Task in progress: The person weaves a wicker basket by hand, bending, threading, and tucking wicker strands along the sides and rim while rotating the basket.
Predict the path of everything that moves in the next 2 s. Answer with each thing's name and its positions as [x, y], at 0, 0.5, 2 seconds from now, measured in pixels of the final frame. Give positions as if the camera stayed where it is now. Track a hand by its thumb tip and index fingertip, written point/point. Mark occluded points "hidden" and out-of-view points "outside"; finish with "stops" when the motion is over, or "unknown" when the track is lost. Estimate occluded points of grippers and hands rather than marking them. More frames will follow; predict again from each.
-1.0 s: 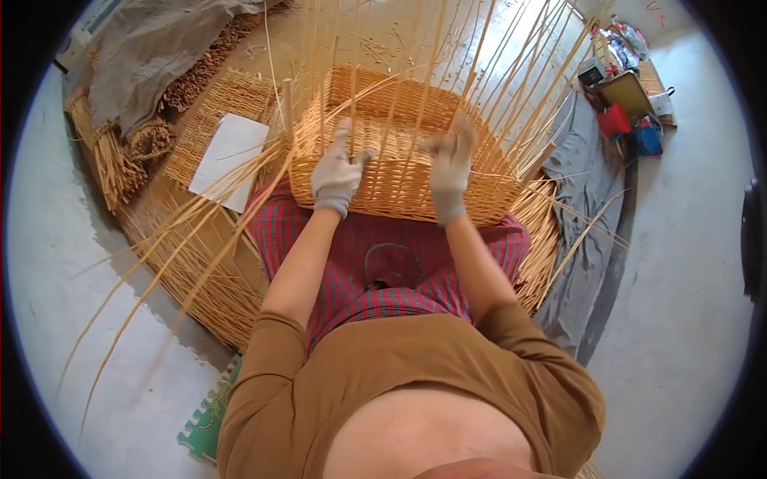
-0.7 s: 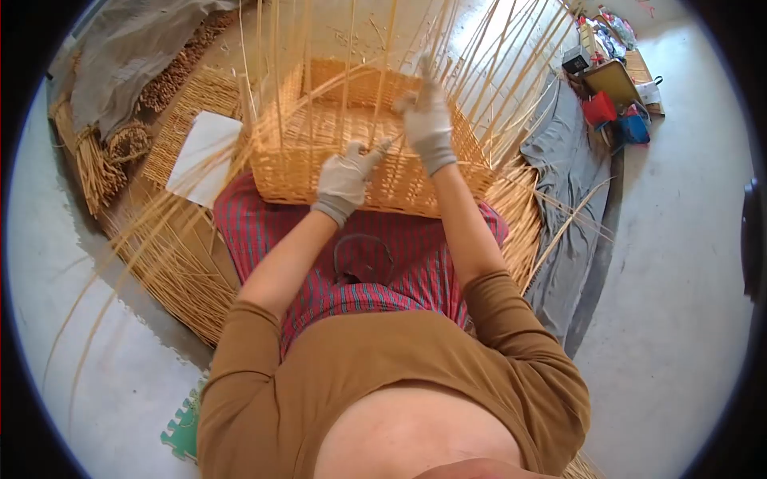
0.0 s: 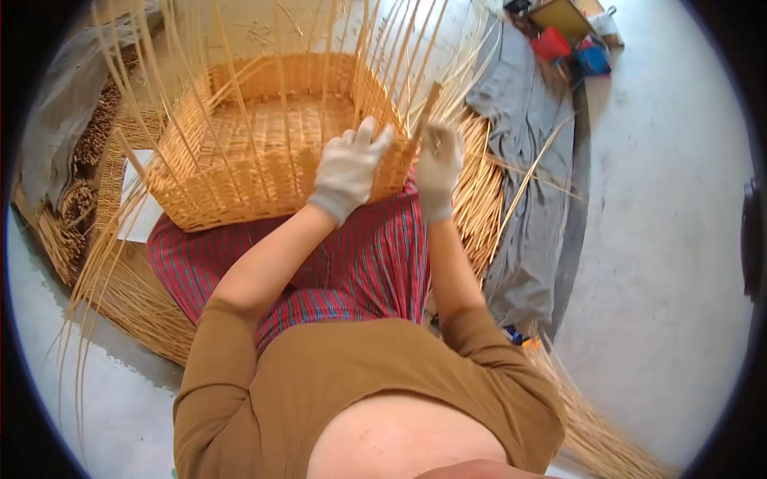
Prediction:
rectangular wicker basket: [282, 138] [286, 138] [253, 143]
thin wicker weaving strand: [410, 139] [440, 131] hidden
left hand: [365, 155]/[391, 124] [376, 153]/[404, 125] [161, 199]/[152, 192]
right hand: [427, 133]/[427, 121] [479, 139]/[475, 128] [153, 141]/[190, 111]

